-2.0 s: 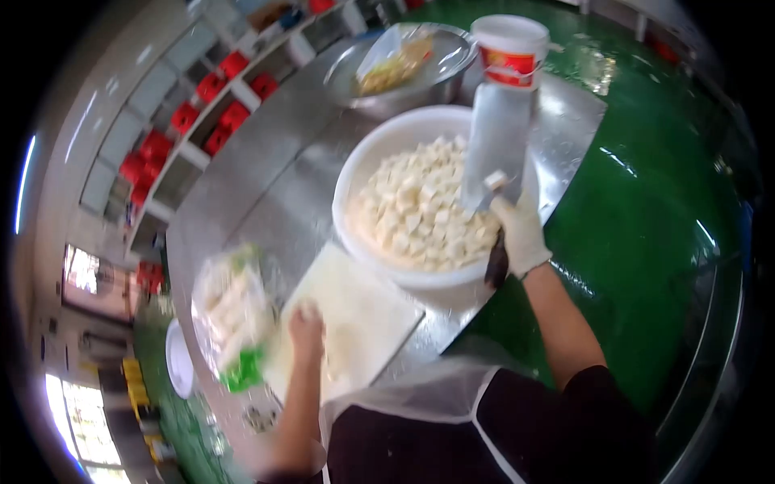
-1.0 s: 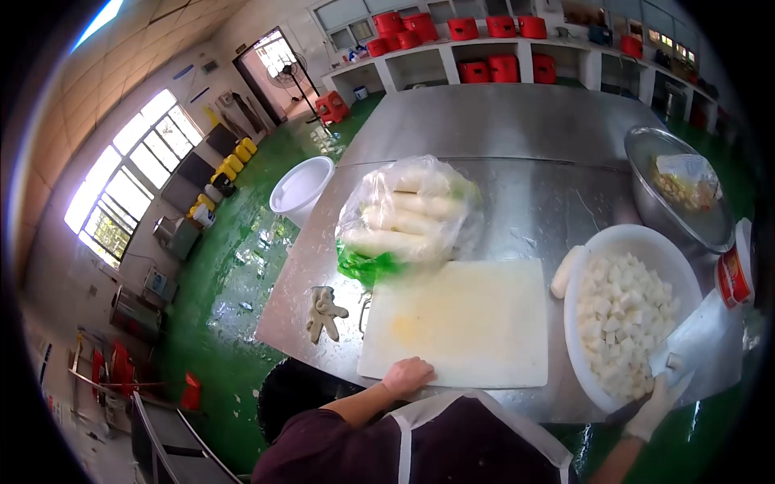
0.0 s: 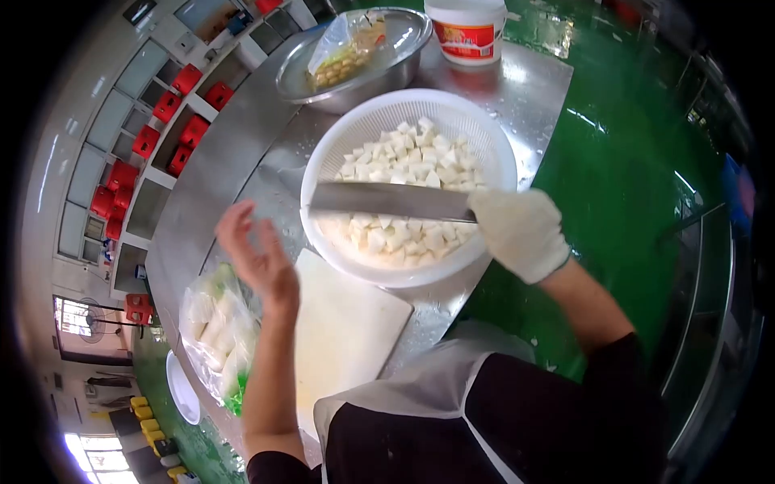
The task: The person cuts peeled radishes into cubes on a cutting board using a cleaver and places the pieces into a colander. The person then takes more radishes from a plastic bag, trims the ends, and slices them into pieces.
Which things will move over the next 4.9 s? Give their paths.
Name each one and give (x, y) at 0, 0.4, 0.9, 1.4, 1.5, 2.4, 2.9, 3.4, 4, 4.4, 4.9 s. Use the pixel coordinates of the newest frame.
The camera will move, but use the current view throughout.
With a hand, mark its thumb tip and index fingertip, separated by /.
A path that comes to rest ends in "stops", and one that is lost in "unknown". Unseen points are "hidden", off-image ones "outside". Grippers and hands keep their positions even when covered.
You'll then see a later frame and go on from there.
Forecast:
steel cleaver with dark handle: (400, 202) (411, 222) (445, 153) (434, 158) (426, 160) (319, 352) (319, 360) (299, 357) (311, 368) (319, 366) (301, 363)
peeled white radish chunk: hidden hidden hidden (284, 242) (265, 288) (320, 361) (326, 358) (325, 363) (323, 366) (326, 369) (330, 370)
left hand: (269, 222)/(249, 205) (274, 214)/(274, 191) (347, 243)/(326, 221) (273, 257)/(288, 247) (249, 304)/(268, 280) (322, 370)/(312, 363) (325, 366)/(317, 358) (325, 370)/(318, 360) (322, 370)/(317, 369) (321, 371)/(317, 370) (334, 380)/(323, 371)
right hand: (487, 214)/(490, 212) (484, 222)/(487, 220) (442, 207)/(452, 198) (435, 217)/(471, 162) (431, 218)/(461, 160) (370, 357)/(364, 352) (368, 362)/(363, 354) (337, 357)/(336, 349) (356, 375)/(359, 368) (361, 370)/(364, 362) (335, 359)/(337, 349)

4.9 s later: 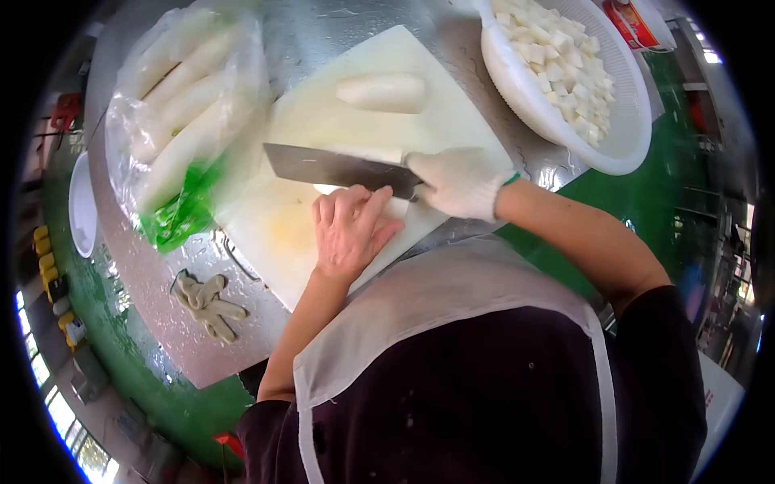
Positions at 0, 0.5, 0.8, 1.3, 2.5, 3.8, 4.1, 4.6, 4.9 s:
steel cleaver with dark handle: (343, 171) (377, 134) (377, 199) (350, 188) (324, 198) (397, 171) (374, 174) (363, 183) (344, 204)
peeled white radish chunk: (361, 198) (362, 206) (362, 206) (362, 204) (362, 215) (356, 183) (346, 191) (342, 199) (338, 211)
thick flat radish slab: (363, 154) (398, 114) (398, 122) stops
left hand: (382, 217)/(386, 196) (371, 235)/(372, 213) (376, 225)/(368, 203) (372, 223)/(368, 201) (374, 234)/(372, 215) (368, 202)/(325, 176) (353, 219)/(318, 195) (346, 239)/(331, 218) (343, 245)/(333, 226)
right hand: (425, 185)/(428, 172) (470, 173)/(473, 160) (485, 212)/(482, 206) (446, 200)/(446, 193) (403, 211)/(405, 201) (472, 208)/(468, 197) (458, 212)/(463, 205) (450, 213)/(449, 203) (424, 224)/(430, 211)

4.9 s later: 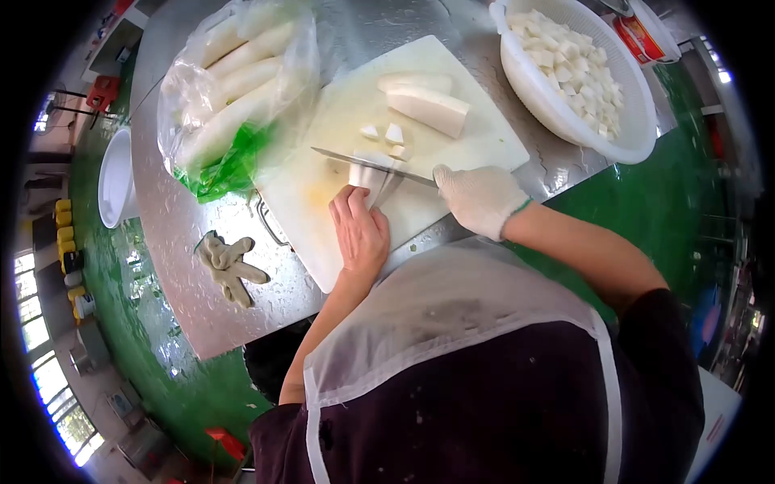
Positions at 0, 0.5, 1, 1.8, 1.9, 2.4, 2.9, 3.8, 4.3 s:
steel cleaver with dark handle: (378, 166) (361, 175) (359, 171) (515, 119) (503, 120) (419, 148) (398, 160) (445, 94) (459, 135)
thick flat radish slab: (429, 109) (429, 109) (429, 109) (428, 114) (416, 138) (408, 166) (409, 169) (413, 166) (423, 160)
left hand: (372, 212)/(365, 191) (368, 217)/(364, 200) (385, 213)/(365, 190) (418, 125)/(428, 107) (407, 157)/(417, 141) (394, 196)/(394, 186) (413, 187)/(414, 177) (405, 176)/(403, 139) (424, 189)/(387, 152)
right hand: (447, 188)/(454, 179) (431, 195)/(440, 188) (432, 203)/(444, 194) (550, 187)/(554, 173) (548, 184)/(551, 170) (503, 163)/(502, 157) (480, 169)/(474, 159) (509, 149)/(516, 142) (520, 182)/(518, 172)

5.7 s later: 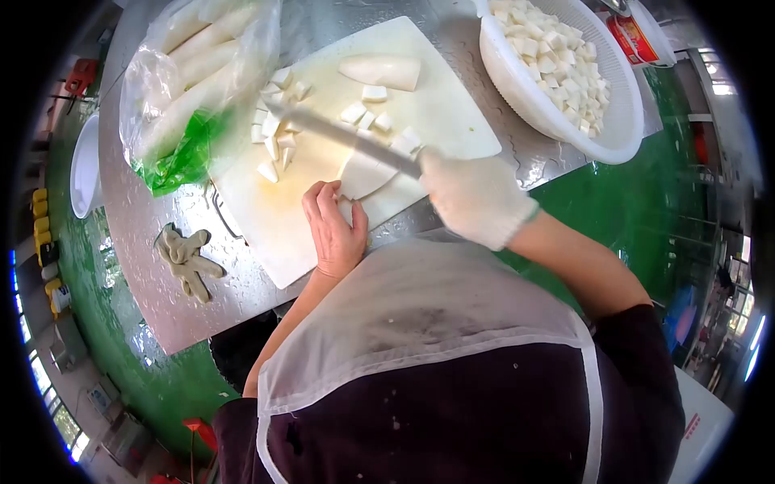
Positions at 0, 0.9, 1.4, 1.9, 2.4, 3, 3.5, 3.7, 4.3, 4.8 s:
steel cleaver with dark handle: (349, 138) (317, 173) (469, 138) (402, 130) (364, 92) (636, 86) (416, 112) (416, 117) (416, 120) (404, 114)
thick flat radish slab: (369, 171) (352, 187) hidden hidden hidden hidden hidden hidden hidden hidden
first batch of white radish cubes: (279, 121) (279, 121) (279, 121) (279, 121) (279, 121) (279, 121) (274, 118) (274, 122) (291, 149) (299, 146)
second batch of white radish cubes: (377, 121) (377, 121) (359, 124) (388, 133) (436, 68) hidden hidden hidden hidden hidden
clear and green plastic bag of radishes: (197, 87) (197, 87) (197, 87) (197, 87) (197, 87) (197, 87) (197, 87) (197, 87) (197, 87) (203, 63)
left hand: (355, 207)/(336, 182) (364, 209)/(353, 188) (375, 166)/(341, 117) (400, 170)/(373, 107) (395, 125)/(384, 86) (507, 53)/(522, 26) (293, 93)/(283, 73) (300, 84)/(285, 71) (260, 150)/(250, 135) (278, 122)/(271, 97)
right hand: (438, 187)/(439, 176) (393, 200)/(395, 187) (509, 185)/(508, 182) (436, 178)/(432, 178) (399, 166)/(390, 151) (638, 113)/(638, 113) (465, 160)/(463, 159) (455, 163)/(454, 163) (456, 170)/(453, 167) (450, 161)/(449, 163)

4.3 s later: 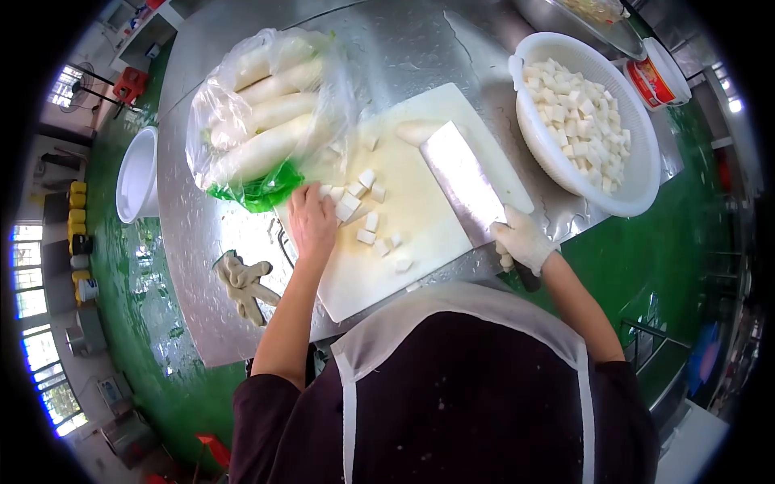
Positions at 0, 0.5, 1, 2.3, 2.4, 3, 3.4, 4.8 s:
steel cleaver with dark handle: (463, 185) (453, 179) (381, 179) (407, 172) (447, 150) (662, 131) (674, 147) (661, 141)
first batch of white radish cubes: (354, 201) (360, 199) (360, 208) (393, 164) (443, 132) hidden hidden hidden
left hand: (328, 199)/(318, 184) (344, 176)/(337, 152) (327, 179)/(320, 161) (423, 176)/(394, 142) (472, 148)/(449, 106) (403, 173)/(400, 153) (437, 261)/(433, 232) (421, 287)/(401, 295)
right hand: (494, 229)/(492, 226) (490, 222)/(488, 223) (446, 198)/(448, 190) (440, 222)/(433, 218) (477, 206)/(469, 202) (656, 166)/(654, 162) (663, 170)/(662, 167) (654, 166)/(655, 177)

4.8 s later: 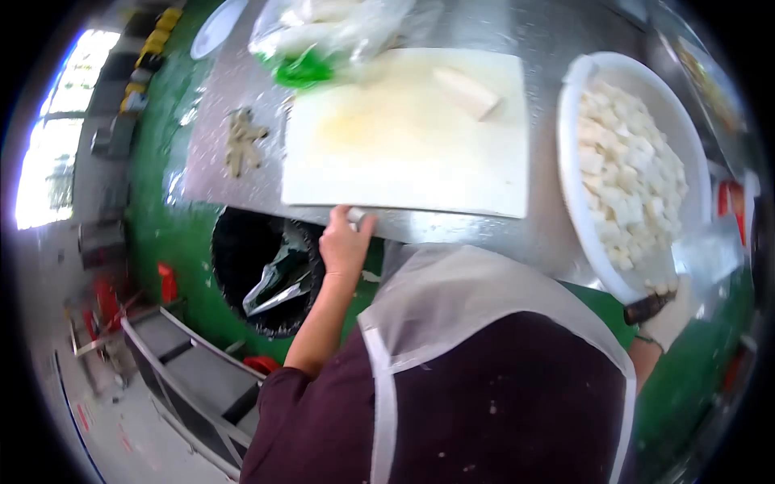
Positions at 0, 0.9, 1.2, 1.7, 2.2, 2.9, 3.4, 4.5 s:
steel cleaver with dark handle: (706, 254) (714, 313) (713, 318) (723, 295) (440, 139) (425, 134) (406, 119) (415, 160)
rounded outer radish slice: (466, 93) (466, 93) (466, 93) (455, 101) (405, 149) (408, 143) (407, 144) (430, 144)
left hand: (367, 216)/(348, 213) (658, 200)/(659, 143) (619, 263)/(631, 247) (459, 125)/(480, 98) (403, 165)/(418, 153) (408, 158)/(416, 142) (400, 157)/(407, 146) (422, 139)/(449, 122)
right hand: (682, 273)/(677, 285) (691, 304)/(688, 304) (690, 305)/(688, 310) (685, 293)/(689, 291) (497, 200)/(498, 195) (478, 177)/(489, 174) (457, 171)/(470, 169) (452, 184)/(452, 176)

